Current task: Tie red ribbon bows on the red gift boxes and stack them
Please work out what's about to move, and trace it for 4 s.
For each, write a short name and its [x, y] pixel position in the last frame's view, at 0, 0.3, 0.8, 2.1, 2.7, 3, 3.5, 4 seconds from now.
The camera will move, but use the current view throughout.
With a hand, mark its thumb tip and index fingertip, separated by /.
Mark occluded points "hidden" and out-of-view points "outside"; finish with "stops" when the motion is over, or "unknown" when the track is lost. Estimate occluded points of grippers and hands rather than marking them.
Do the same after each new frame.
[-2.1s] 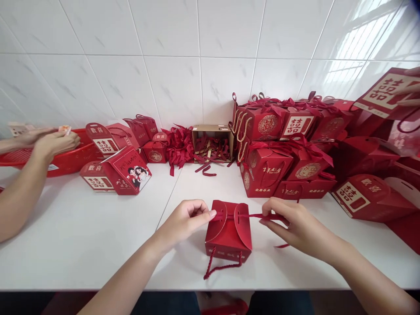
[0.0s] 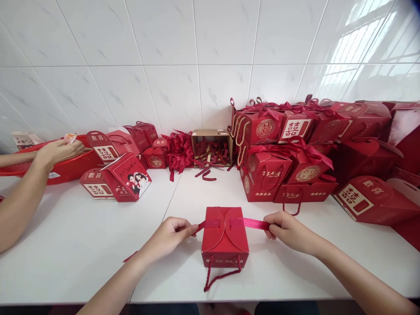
small red gift box with cord handle: [225, 236] [230, 236] [230, 238] [233, 261] [234, 257] [232, 253] [232, 254] [233, 250]
long red satin ribbon: [230, 223] [229, 223] [227, 222] [215, 193] [237, 172] [233, 181] [230, 201] [229, 197]
left hand: [200, 227]/[196, 243] [186, 228]/[172, 247] [140, 209]/[138, 223] [213, 148]/[217, 134] [233, 163]/[209, 124] [236, 180]/[223, 147] [234, 186]/[237, 184] [232, 192]/[232, 188]
right hand: [273, 231]/[274, 241] [279, 230]/[284, 238] [309, 217]/[311, 229] [273, 170]/[268, 148] [240, 172]/[241, 174] [239, 179]/[240, 191] [234, 189]/[245, 194] [241, 192]/[235, 192]

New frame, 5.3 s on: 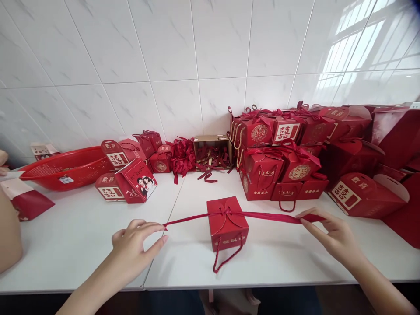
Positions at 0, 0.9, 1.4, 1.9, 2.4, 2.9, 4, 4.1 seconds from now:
small red gift box with cord handle: [227, 223] [230, 228] [233, 226] [235, 226] [242, 218] [234, 217] [234, 230] [232, 224]
long red satin ribbon: [227, 212] [229, 215] [232, 217] [234, 216] [239, 205] [234, 203] [231, 210] [231, 208]
left hand: [167, 235]/[166, 231] [223, 217]/[218, 203] [227, 217]/[219, 219] [214, 233]/[214, 234] [225, 213]/[232, 208] [224, 208]/[235, 198] [228, 215]/[224, 216] [223, 209]/[216, 213]
right hand: [301, 219]/[299, 218] [236, 215]/[235, 199] [246, 210]/[249, 203] [257, 216]/[261, 224] [258, 195]/[256, 201] [229, 206]/[231, 210] [241, 217]/[243, 216] [246, 212]/[248, 213]

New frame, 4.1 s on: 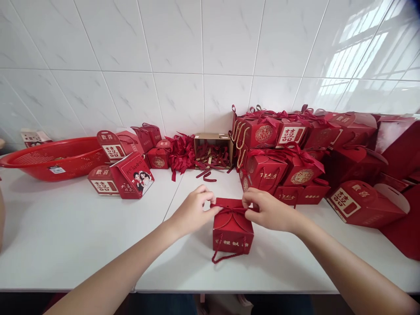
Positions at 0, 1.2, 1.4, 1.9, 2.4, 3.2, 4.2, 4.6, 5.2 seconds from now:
small red gift box with cord handle: [232, 227] [234, 222] [232, 222] [231, 223] [232, 222] hidden [316, 174] [319, 173] [325, 174]
long red satin ribbon: [232, 209] [234, 207] [232, 208] [224, 208] [231, 207] hidden [320, 156] [326, 156] [328, 158]
left hand: [224, 210]/[216, 214] [212, 196]/[212, 205] [212, 206]/[213, 193] [215, 209]/[219, 211] [210, 215]/[213, 210] [215, 252]/[222, 231] [216, 251]/[223, 231] [216, 251]/[222, 232] [218, 254]/[222, 233]
right hand: [247, 215]/[250, 216] [256, 214]/[259, 214] [257, 197]/[256, 190] [232, 209]/[229, 212] [236, 227]/[235, 194] unknown

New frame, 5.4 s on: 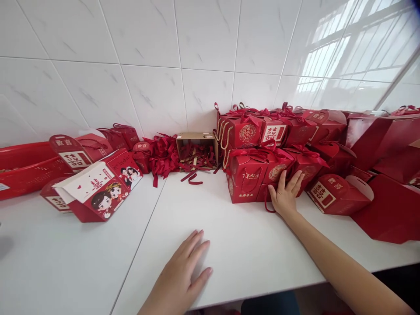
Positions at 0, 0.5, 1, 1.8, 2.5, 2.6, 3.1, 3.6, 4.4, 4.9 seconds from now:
long red satin ribbon: hidden hidden hidden hidden hidden hidden [154, 190] [155, 190] [175, 187] [200, 227]
left hand: [207, 268]/[210, 243] [208, 277]/[208, 249] [172, 200]/[165, 195] [168, 197]/[160, 188] [168, 197]/[159, 195] [169, 199]/[161, 195] [166, 203]/[159, 197] [157, 202]/[152, 197] [175, 200]/[178, 202] [60, 248]/[51, 259]
right hand: [269, 185]/[285, 170] [267, 188]/[285, 171] [281, 186]/[304, 170] [279, 186]/[296, 168] [254, 202]/[251, 192] [254, 201]/[252, 190] [254, 200]/[252, 189] [254, 199]/[251, 189] [208, 202]/[199, 217] [201, 169]/[199, 166]

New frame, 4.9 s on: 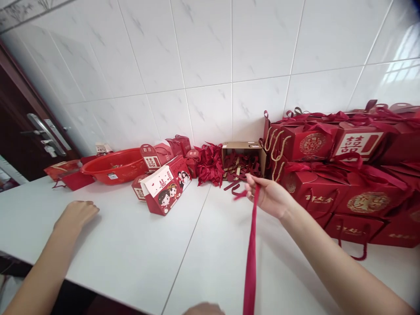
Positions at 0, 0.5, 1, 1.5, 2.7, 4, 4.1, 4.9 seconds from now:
long red satin ribbon: [252, 245] [296, 265] [307, 263] outside stops
red and white cartoon couple gift box: [161, 191] [164, 191] [172, 190] [183, 197] stops
red gift box with wedding couple picture: [181, 174] [181, 174] [197, 171] [214, 183] [237, 191] stops
left hand: [145, 229]/[139, 235] [172, 170]/[168, 167] [193, 169]/[182, 167] [206, 181]/[202, 169] [247, 223]/[245, 216] [248, 224]/[254, 223] [248, 223]/[253, 223] [171, 183]/[155, 168]
right hand: [251, 178]/[249, 174] [266, 212]/[272, 228] [253, 229]/[255, 222] [251, 191]/[244, 183] [254, 221]/[249, 218] [250, 226]/[251, 229] [251, 226]/[251, 229] [252, 219]/[254, 224]

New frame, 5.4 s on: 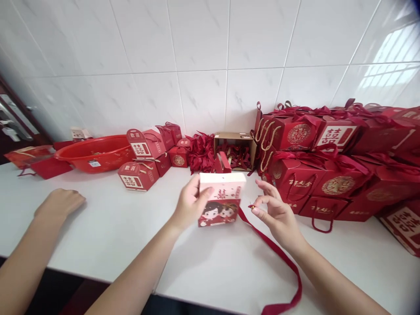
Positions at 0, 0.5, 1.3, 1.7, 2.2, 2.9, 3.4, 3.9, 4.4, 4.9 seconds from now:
red and white cartoon couple gift box: [220, 200] [247, 219] [247, 221] [247, 223] [247, 223] [250, 222] [245, 199] [245, 198] [246, 224] [248, 227]
short red ribbon handle with metal tips: [253, 207] [251, 211] [250, 214] [250, 214] [250, 212] [270, 218] [271, 210] [262, 217] [245, 212] [249, 235]
left hand: [213, 188]/[210, 181] [239, 202]/[240, 198] [238, 203]/[240, 204] [238, 204]/[238, 205] [239, 207]/[241, 207] [237, 213]/[243, 212] [266, 226]/[275, 221] [256, 217]/[255, 220] [241, 207]/[237, 197] [244, 223]/[264, 224]
right hand: [252, 208]/[254, 210] [254, 209]/[253, 211] [254, 214]/[252, 215] [252, 215]/[252, 214] [254, 212]/[254, 213] [260, 212]/[261, 206] [274, 201]/[275, 200] [277, 196]/[279, 202] [263, 237]/[266, 240] [266, 246]/[264, 243]

